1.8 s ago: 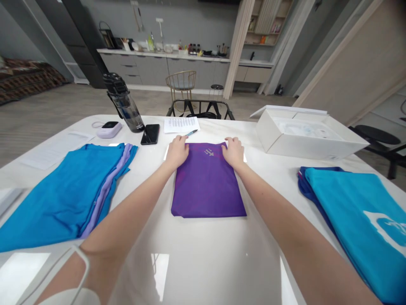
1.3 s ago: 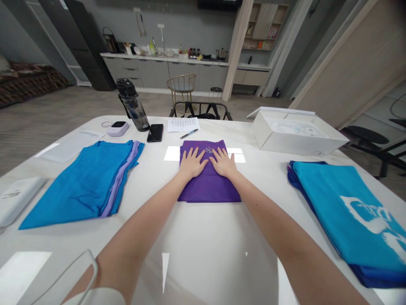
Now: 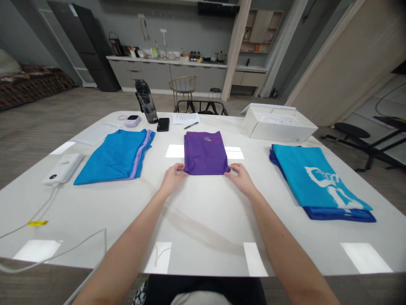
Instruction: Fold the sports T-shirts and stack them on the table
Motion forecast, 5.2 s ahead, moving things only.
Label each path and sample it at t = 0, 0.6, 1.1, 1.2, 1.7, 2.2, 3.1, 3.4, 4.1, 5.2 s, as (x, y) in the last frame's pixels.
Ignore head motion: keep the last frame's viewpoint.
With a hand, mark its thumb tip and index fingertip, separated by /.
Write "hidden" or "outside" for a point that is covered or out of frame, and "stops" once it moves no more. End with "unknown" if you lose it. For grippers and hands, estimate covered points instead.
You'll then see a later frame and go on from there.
purple sports T-shirt: (206, 152) (206, 152) (206, 153) (206, 152) (206, 152) (207, 153) (206, 155) (206, 157) (207, 164) (206, 172)
left hand: (186, 174)/(186, 167) (189, 175)/(190, 162) (187, 171)/(184, 171) (188, 172)/(187, 172) (191, 174)/(189, 164) (191, 174)/(191, 169) (186, 170)/(182, 177) (185, 176)/(182, 180) (185, 185)/(177, 191) (187, 150)/(183, 149)
right hand: (226, 172)/(227, 169) (228, 173)/(227, 170) (227, 172)/(229, 175) (227, 171)/(229, 175) (227, 170)/(231, 176) (226, 171)/(228, 175) (228, 171)/(232, 179) (230, 175)/(233, 180) (231, 185)/(240, 191) (223, 153)/(226, 153)

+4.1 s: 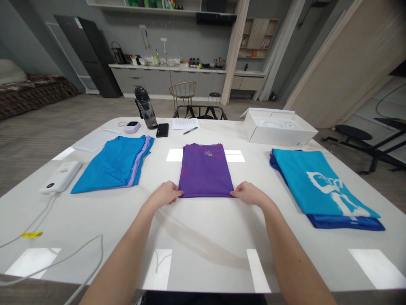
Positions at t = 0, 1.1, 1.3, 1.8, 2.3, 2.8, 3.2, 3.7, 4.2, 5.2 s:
purple sports T-shirt: (206, 170) (205, 176) (205, 175) (204, 172) (205, 172) (228, 178) outside outside (334, 185) (337, 186)
left hand: (183, 193)/(175, 199) (186, 156)/(182, 155) (184, 153)/(183, 154) (188, 149)/(182, 148) (190, 151)/(189, 150) (200, 142)/(199, 144) (333, 145)/(309, 139) (336, 187)/(330, 186) unknown
right hand: (230, 192)/(240, 198) (222, 158)/(226, 158) (222, 156)/(223, 157) (218, 149)/(223, 150) (217, 151)/(219, 151) (246, 145)/(241, 144) outside outside/(401, 182) (350, 148)/(344, 149) (303, 171)/(303, 163)

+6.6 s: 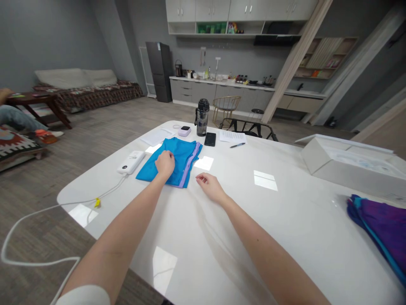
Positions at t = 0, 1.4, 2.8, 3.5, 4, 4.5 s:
blue T-shirt with white PEAK logo: (168, 161) (249, 198) (257, 217) (247, 218) (248, 220) (241, 214)
left hand: (172, 155)/(173, 156) (262, 184)/(252, 175) (294, 193)/(289, 189) (249, 175)/(248, 164) (245, 160)/(243, 163) (207, 151)/(204, 144)
right hand: (198, 180)/(196, 179) (274, 204)/(273, 195) (307, 196)/(307, 205) (264, 207)/(261, 202) (265, 193)/(264, 193) (249, 177)/(254, 175)

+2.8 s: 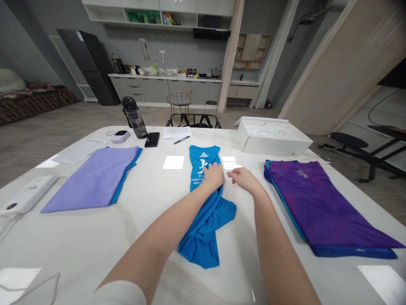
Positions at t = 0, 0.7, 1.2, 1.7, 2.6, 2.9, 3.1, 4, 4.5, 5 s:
blue T-shirt with white PEAK logo: (206, 203) (194, 207) (192, 208) (187, 204) (190, 199) (202, 194) (203, 197) (203, 192) (202, 190) (201, 187)
left hand: (223, 173)/(221, 170) (181, 168)/(181, 158) (175, 154)/(176, 158) (137, 155)/(133, 148) (140, 154)/(143, 152) (139, 154)/(141, 154) (149, 157)/(146, 150) (179, 139)/(178, 139) (185, 158)/(183, 152) (159, 161)/(151, 157)
right hand: (227, 173)/(230, 181) (196, 194)/(195, 190) (198, 181)/(199, 181) (186, 169)/(192, 166) (219, 158)/(220, 160) (255, 170)/(257, 169) (251, 169)/(253, 164) (220, 143)/(221, 145) (216, 155)/(215, 152) (232, 170)/(239, 165)

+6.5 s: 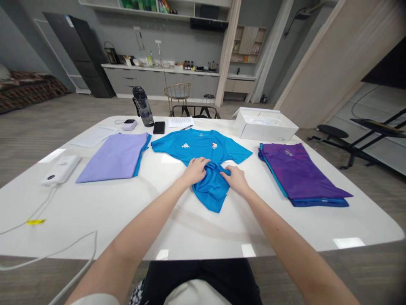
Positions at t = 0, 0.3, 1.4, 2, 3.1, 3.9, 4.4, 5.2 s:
blue T-shirt with white PEAK logo: (206, 163) (204, 164) (196, 177) (202, 186) (203, 185) (206, 180) (205, 176) (204, 172)
left hand: (203, 170)/(211, 162) (208, 189)/(218, 181) (173, 222)/(171, 214) (176, 231)/(173, 226) (182, 160)/(176, 152) (167, 137)/(164, 138) (168, 132)/(163, 132) (178, 129)/(175, 130)
right hand: (221, 172)/(223, 171) (210, 187)/(209, 185) (240, 203)/(241, 206) (259, 223)/(258, 215) (226, 161)/(233, 156) (238, 140)/(239, 142) (236, 135)/(237, 135) (220, 129)/(219, 130)

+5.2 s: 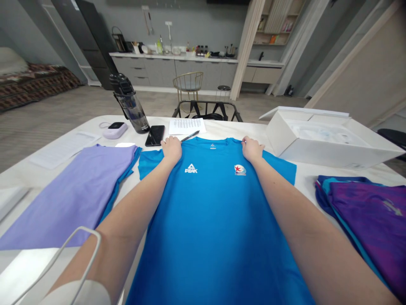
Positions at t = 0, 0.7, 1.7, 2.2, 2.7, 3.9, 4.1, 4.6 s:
blue T-shirt with white PEAK logo: (216, 213) (217, 246) (223, 286) outside outside outside outside outside
left hand: (179, 141)/(176, 141) (205, 192)/(201, 175) outside/(180, 294) outside outside outside outside outside
right hand: (244, 142)/(243, 143) (239, 185)/(244, 172) outside outside outside outside outside outside

